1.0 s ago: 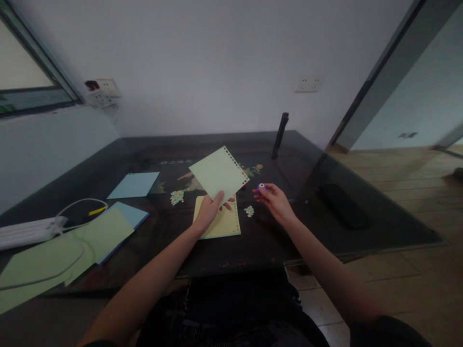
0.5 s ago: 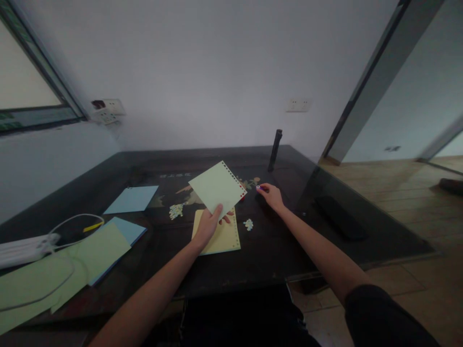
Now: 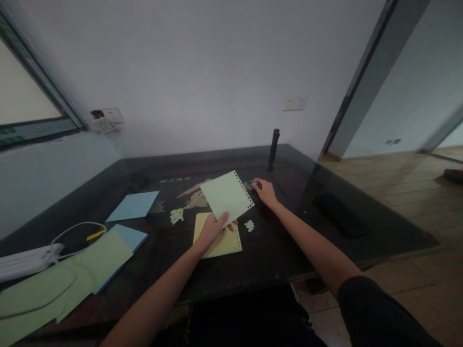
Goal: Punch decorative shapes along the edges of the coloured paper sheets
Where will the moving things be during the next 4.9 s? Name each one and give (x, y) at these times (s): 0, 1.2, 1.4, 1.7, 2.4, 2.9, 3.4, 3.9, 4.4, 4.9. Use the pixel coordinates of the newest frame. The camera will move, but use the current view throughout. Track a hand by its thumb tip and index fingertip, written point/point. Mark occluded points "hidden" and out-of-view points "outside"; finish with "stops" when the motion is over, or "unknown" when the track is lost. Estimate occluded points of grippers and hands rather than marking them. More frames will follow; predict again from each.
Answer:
light green perforated paper sheet: (227, 198) (247, 210) (250, 212) (258, 203) (279, 219) stops
left hand: (230, 212)/(234, 221) (230, 212)/(230, 215) (232, 214)/(232, 218) (228, 209)/(230, 208) (280, 259)/(281, 245) (280, 261)/(284, 249) (280, 261)/(283, 250) (282, 257)/(285, 245) (206, 206)/(211, 204) (218, 220)/(215, 206)
right hand: (253, 184)/(253, 182) (258, 204)/(256, 201) (258, 205)/(256, 200) (266, 198)/(265, 193) (286, 213)/(285, 207) (289, 210)/(289, 198) (286, 214)/(284, 208) (288, 209)/(286, 205) (247, 201)/(245, 201) (229, 221)/(230, 207)

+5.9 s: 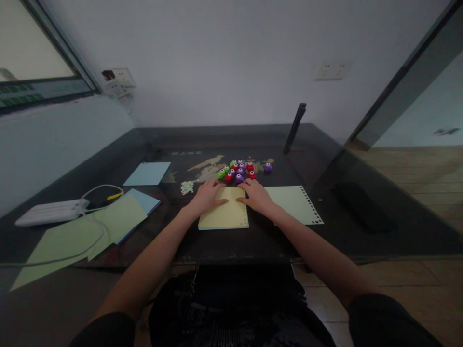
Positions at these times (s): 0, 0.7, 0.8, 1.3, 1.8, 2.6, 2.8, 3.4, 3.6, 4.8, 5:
yellow perforated paper sheet: (224, 207) (226, 208) (226, 207) (230, 198) (237, 187) (241, 191) (244, 187) (272, 166) (282, 165) (278, 170) (277, 171)
left hand: (227, 200)/(226, 186) (223, 193)/(224, 191) (223, 191)/(224, 191) (219, 181)/(217, 173) (225, 186)/(226, 186) (230, 189)/(231, 188) (229, 186)/(230, 190) (227, 184)/(228, 188) (228, 182)/(230, 185) (234, 178)/(235, 170) (233, 178)/(235, 171)
right hand: (238, 199)/(237, 188) (240, 198)/(240, 192) (240, 198)/(240, 193) (243, 189)/(241, 184) (251, 182)/(249, 178) (254, 193)/(250, 190) (255, 190)/(252, 185) (282, 167)/(281, 168) (290, 168)/(289, 170) (287, 170)/(286, 173) (286, 171)/(284, 173)

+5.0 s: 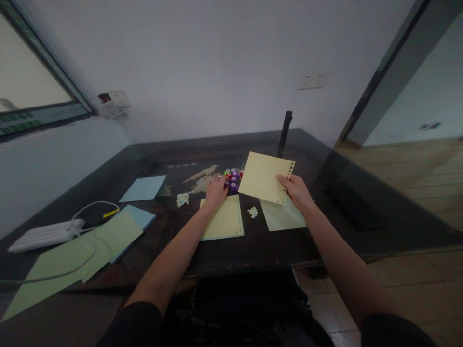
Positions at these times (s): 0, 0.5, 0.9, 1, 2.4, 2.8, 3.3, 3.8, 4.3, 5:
yellow perforated paper sheet: (266, 177) (267, 176) (266, 175) (263, 175) (261, 171) (260, 171) (260, 171) (260, 171) (261, 170) (255, 173)
purple craft punch: hidden (228, 178) (238, 190) (242, 195) (249, 202) stops
left hand: (227, 187)/(229, 179) (231, 180)/(229, 177) (246, 189)/(244, 188) (249, 194)/(250, 192) (255, 204)/(252, 200) (255, 204)/(252, 200) (255, 205)/(252, 200) (255, 206)/(252, 200) (255, 205)/(252, 200) (256, 205)/(252, 205)
right hand: (276, 176)/(275, 178) (277, 175)/(276, 176) (273, 181)/(272, 177) (271, 184)/(271, 177) (267, 182)/(267, 178) (267, 182)/(267, 178) (267, 182)/(267, 179) (267, 182)/(267, 178) (268, 182)/(268, 179) (263, 185)/(262, 180)

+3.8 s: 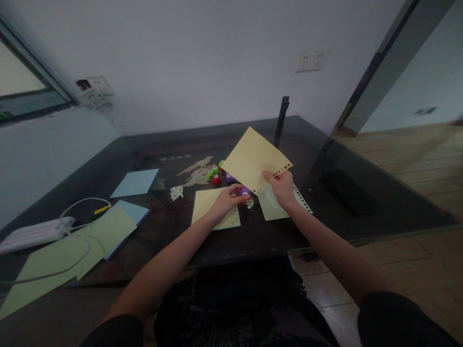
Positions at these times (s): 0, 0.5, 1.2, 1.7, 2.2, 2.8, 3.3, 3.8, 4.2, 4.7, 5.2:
yellow perforated paper sheet: (255, 160) (256, 160) (250, 163) stops
right hand: (263, 171)/(263, 168) (264, 171)/(263, 168) (259, 174)/(258, 169) (252, 182)/(251, 176) (250, 186)/(249, 183) (249, 187)/(253, 190) (249, 186)/(254, 191) (249, 187)/(253, 190) stops

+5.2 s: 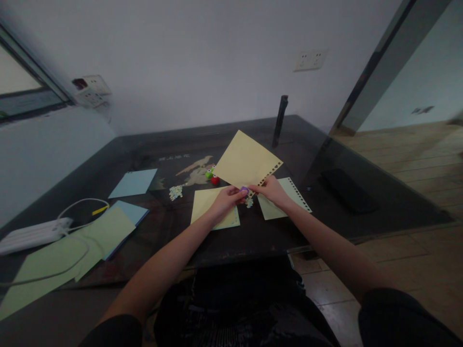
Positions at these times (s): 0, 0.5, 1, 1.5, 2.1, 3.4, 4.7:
yellow perforated paper sheet: (246, 161) (246, 161) (246, 160) (246, 161) (246, 161) (247, 159) (245, 171)

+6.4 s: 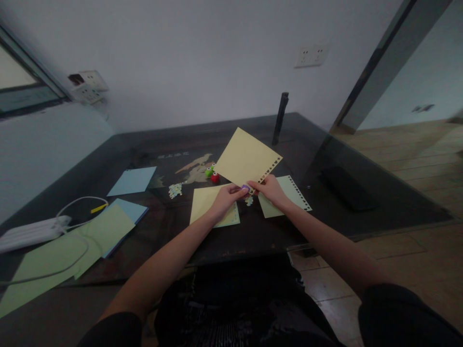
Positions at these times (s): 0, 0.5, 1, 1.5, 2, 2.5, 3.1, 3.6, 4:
yellow perforated paper sheet: (247, 159) (260, 149) (253, 152) (254, 152) (270, 144) (290, 138) (290, 136) (289, 136) (275, 143)
purple craft punch: (245, 189) (246, 195) (242, 195) (242, 195) (241, 188) (237, 183) (256, 167) (261, 164) hidden
left hand: (249, 190)/(249, 190) (248, 202)/(253, 191) (242, 202)/(251, 188) (243, 202)/(252, 190) (244, 192)/(245, 185) (241, 185)/(242, 179) (257, 172)/(258, 167) (263, 167)/(264, 162) (239, 154)/(246, 157)
right hand: (248, 183)/(251, 187) (256, 174)/(257, 177) (254, 174)/(253, 177) (255, 173)/(254, 177) (266, 165)/(268, 165) (281, 156)/(284, 157) (283, 155)/(284, 156) (283, 155)/(283, 155) (273, 161)/(273, 161)

